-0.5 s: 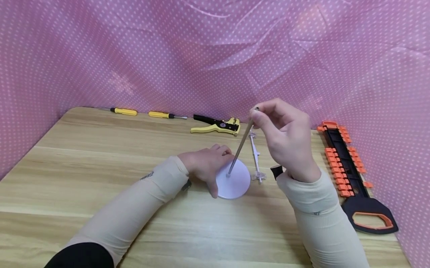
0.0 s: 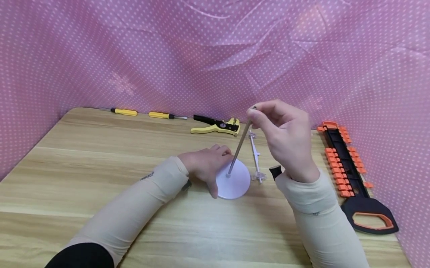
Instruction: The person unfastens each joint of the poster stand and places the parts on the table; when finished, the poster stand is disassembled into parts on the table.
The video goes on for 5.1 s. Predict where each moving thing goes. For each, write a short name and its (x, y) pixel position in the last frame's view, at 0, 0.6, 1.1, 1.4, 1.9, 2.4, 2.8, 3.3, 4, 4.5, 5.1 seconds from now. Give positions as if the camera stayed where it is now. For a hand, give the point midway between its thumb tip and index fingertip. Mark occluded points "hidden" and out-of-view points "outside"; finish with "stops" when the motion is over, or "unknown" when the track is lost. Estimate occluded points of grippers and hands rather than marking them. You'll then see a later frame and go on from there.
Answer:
thin silver metal rod: (242, 141) (242, 142) (244, 140) (247, 133) (291, 119) (279, 131) (278, 147) (278, 157) (279, 163) (277, 167) (277, 173)
right hand: (246, 114) (240, 126) (244, 121) (253, 112) (303, 84) (283, 93) (276, 105) (274, 118) (271, 128) (268, 133) (265, 139)

